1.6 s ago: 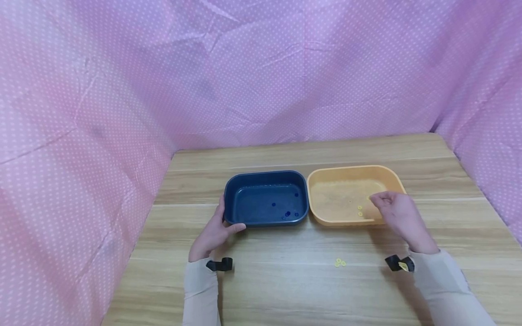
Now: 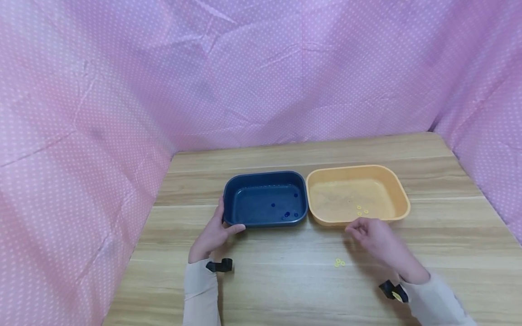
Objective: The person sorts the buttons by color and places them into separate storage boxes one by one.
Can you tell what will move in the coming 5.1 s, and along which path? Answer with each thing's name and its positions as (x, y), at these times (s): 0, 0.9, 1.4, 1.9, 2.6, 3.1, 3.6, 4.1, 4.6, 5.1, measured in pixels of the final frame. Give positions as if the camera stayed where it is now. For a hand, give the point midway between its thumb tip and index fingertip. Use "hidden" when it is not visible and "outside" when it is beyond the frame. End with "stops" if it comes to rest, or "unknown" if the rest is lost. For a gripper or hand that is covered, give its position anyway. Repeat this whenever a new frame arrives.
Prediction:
small yellow button: (338, 260) (338, 260) hidden hidden hidden hidden (348, 216) (358, 201) (362, 197) (351, 210)
right hand: (347, 234) (341, 262) (340, 265) (339, 266) (343, 268) (342, 263) (349, 221) (364, 208) (370, 203) (370, 201)

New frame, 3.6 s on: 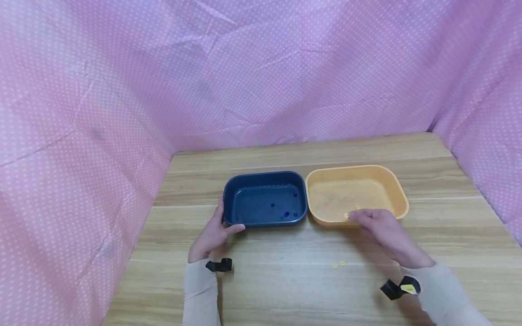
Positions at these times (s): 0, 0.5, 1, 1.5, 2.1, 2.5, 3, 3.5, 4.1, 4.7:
small yellow button: (347, 216) (357, 200) (361, 196) (350, 210) stops
right hand: (348, 220) (363, 207) (369, 202) (369, 200) (364, 213) (366, 220) (354, 238) (341, 264) (352, 269) (349, 270)

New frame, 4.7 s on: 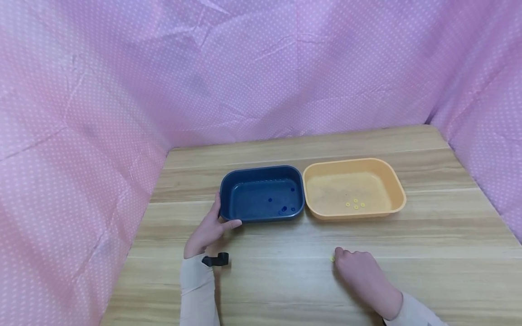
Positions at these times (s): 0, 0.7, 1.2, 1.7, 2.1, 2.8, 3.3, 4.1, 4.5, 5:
small yellow button: hidden hidden (358, 215) (364, 201) (368, 196) (375, 190) (379, 187) (376, 205) stops
right hand: (346, 265) (348, 251) (362, 219) (367, 202) (372, 196) (380, 191) (387, 191) (384, 191) (356, 216) (337, 248)

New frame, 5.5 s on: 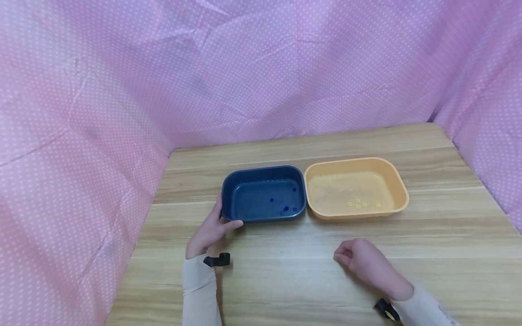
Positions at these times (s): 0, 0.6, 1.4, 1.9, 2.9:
right hand: (335, 263) (342, 268) (337, 261) (338, 227) (344, 201)

